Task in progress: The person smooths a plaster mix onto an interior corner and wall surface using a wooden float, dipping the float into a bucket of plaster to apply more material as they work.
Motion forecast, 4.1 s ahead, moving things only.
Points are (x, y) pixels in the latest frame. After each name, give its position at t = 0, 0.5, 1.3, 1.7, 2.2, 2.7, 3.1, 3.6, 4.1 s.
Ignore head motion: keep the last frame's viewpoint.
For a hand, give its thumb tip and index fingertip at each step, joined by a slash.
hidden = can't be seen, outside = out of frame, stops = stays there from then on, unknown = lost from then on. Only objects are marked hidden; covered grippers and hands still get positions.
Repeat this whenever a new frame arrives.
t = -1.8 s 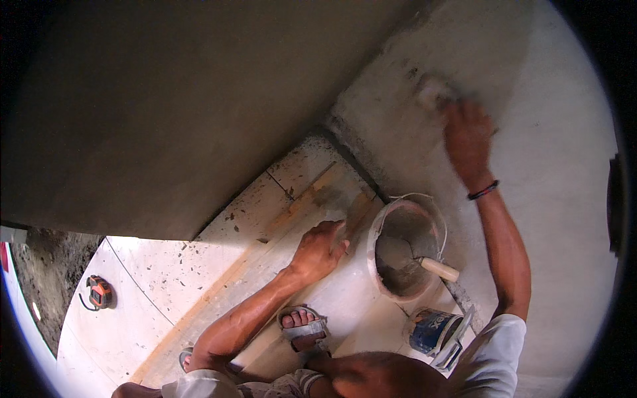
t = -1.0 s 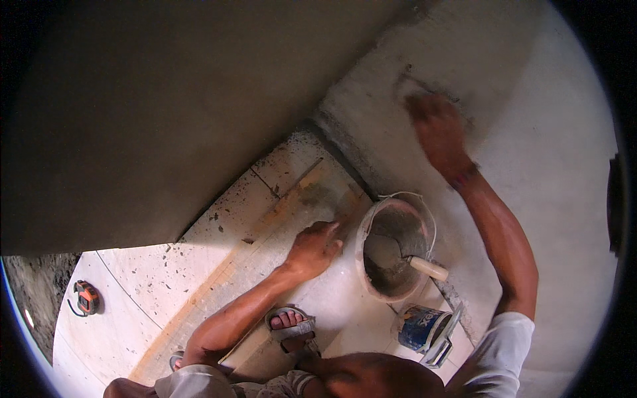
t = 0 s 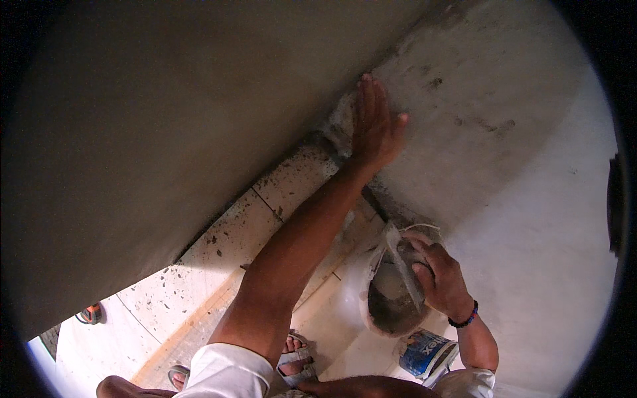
wooden plastering float: (408, 267) (409, 269) (404, 292) (400, 298) (400, 306) (397, 304) (397, 303) (399, 303) (398, 294)
left hand: (407, 115)/(376, 81) (395, 115)/(361, 89) (474, 75)/(455, 21) (473, 86)/(463, 30) (413, 109)/(382, 74) (391, 121)/(355, 98) (368, 124)/(339, 109) (380, 118)/(345, 105) (344, 173)/(331, 163)
right hand: (417, 268)/(415, 241) (421, 272)/(416, 245) (412, 293)/(409, 267) (409, 303)/(407, 278) (408, 307)/(406, 283) (410, 305)/(405, 281) (410, 304)/(406, 280) (412, 304)/(407, 281) (410, 310)/(411, 272)

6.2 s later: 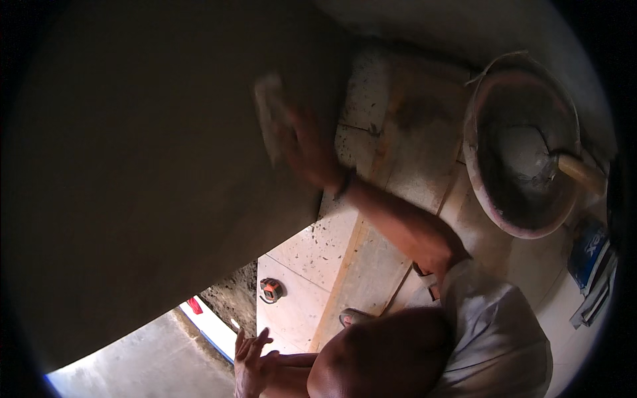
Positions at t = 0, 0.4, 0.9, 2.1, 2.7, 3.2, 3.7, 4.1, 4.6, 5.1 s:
wooden plastering float: (272, 117) (291, 91) (345, 49) (334, 52) (355, 71) (308, 57) (318, 93) (256, 54) (53, 185) (141, 191)
left hand: (276, 351)/(267, 331) (280, 344)/(271, 321) (271, 351)/(266, 327) (296, 345)/(288, 322) (301, 341)/(293, 317) (306, 340)/(294, 314) (157, 250)/(92, 220) (165, 222)/(107, 179) (254, 282)/(222, 257) (245, 314)/(215, 307)
right hand: (281, 126)/(278, 96) (309, 85)/(315, 59) (339, 55)/(344, 37) (339, 57)/(337, 46) (355, 54)/(355, 41) (318, 49)/(318, 27) (326, 85)/(321, 61) (257, 66)/(243, 34) (67, 186)/(42, 170) (140, 183)/(106, 171)

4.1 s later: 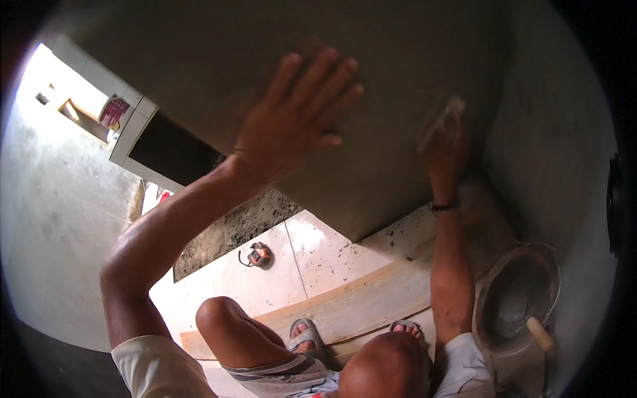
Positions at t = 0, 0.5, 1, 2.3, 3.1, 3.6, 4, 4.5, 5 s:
wooden plastering float: (441, 126) (328, 32) (356, 115) (446, 160) (430, 56) outside hidden outside outside
left hand: (338, 143)/(354, 85) (314, 234)/(330, 198) (296, 248)/(298, 222) (350, 163)/(370, 114) (306, 100)/(288, 23) (281, 116)/(256, 39) (290, 170)/(295, 117) (285, 176)/(297, 128) (297, 157)/(308, 104)
right hand: (435, 132)/(446, 112) (345, 52)/(338, 17) (366, 113)/(362, 83) (447, 165)/(456, 143) (424, 85)/(428, 52) (427, 10)/outside unknown

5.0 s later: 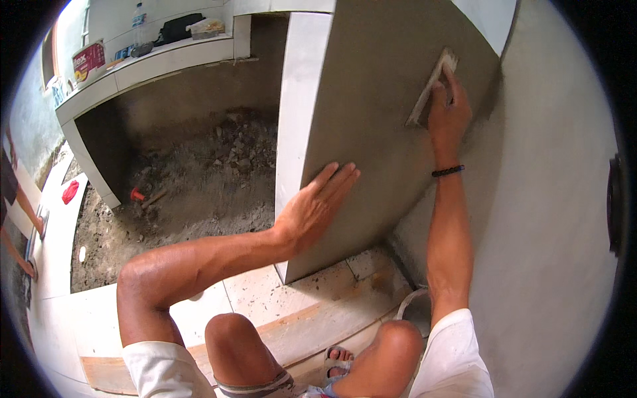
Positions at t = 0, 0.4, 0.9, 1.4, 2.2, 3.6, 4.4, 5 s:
wooden plastering float: (433, 89) (376, 218) (370, 271) (364, 268) (394, 183) (407, 323) (420, 332) (390, 258)
left hand: (323, 212)/(349, 184) (347, 196)/(375, 162) (342, 214)/(370, 184) (341, 213)/(367, 184) (338, 207)/(363, 181) unknown
right hand: (428, 92)/(437, 74) (374, 221)/(380, 209) (371, 271)/(376, 260) (365, 270)/(368, 258) (390, 194)/(402, 178) (414, 317)/(411, 312) (429, 326)/(423, 318) (402, 253)/(400, 235)

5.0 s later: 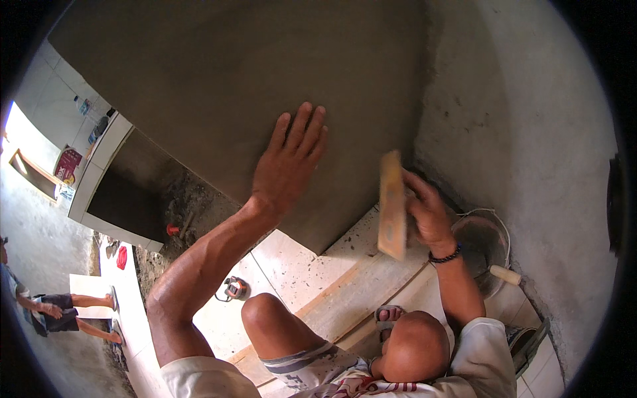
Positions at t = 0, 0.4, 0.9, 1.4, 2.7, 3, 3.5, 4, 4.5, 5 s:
wooden plastering float: (393, 205) (341, 162) (350, 149) (335, 165) (351, 140) (351, 195) (355, 164) (365, 156) (353, 140) (345, 129)
left hand: (313, 167)/(324, 130) (268, 266)/(266, 227) (231, 296)/(214, 265) (235, 302)/(217, 273) (241, 303)/(223, 276) (244, 301)/(224, 275) unknown
right hand: (404, 195)/(398, 171) (344, 170)/(342, 134) (353, 157)/(353, 127) (339, 166)/(338, 136) (351, 144)/(350, 112) (351, 185)/(345, 155) (354, 160)/(351, 129) (362, 158)/(359, 128) (354, 151)/(353, 121) (348, 147)/(350, 117)

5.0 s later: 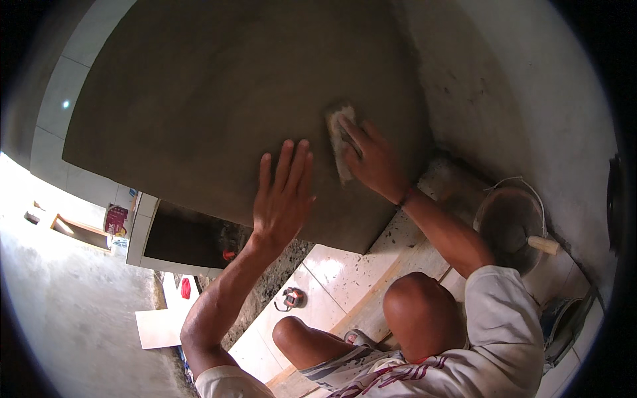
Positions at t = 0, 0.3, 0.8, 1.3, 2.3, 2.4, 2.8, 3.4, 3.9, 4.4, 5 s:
wooden plastering float: (342, 142) (362, 202) (341, 202) (336, 197) (350, 171) (347, 170) (333, 173) (350, 160) (347, 108) (334, 152) (346, 125)
left hand: (312, 201)/(308, 157) (323, 185)/(323, 143) (305, 185)/(297, 142) (296, 197)/(277, 154) (318, 176)/(313, 138) (316, 179)/(311, 141) (283, 204)/(248, 167) (180, 219)/(136, 215) (234, 184)/(172, 186) (235, 186)/(171, 187) (306, 186)/(278, 143)
right hand: (350, 157)/(343, 129) (363, 200)/(356, 179) (348, 208)/(339, 185) (341, 197)/(331, 172) (351, 167)/(343, 146) (350, 170)/(341, 150) (342, 166)/(336, 143) (355, 149)/(351, 131) (340, 104)/(338, 82) (336, 159)/(332, 138) (344, 133)/(342, 108)

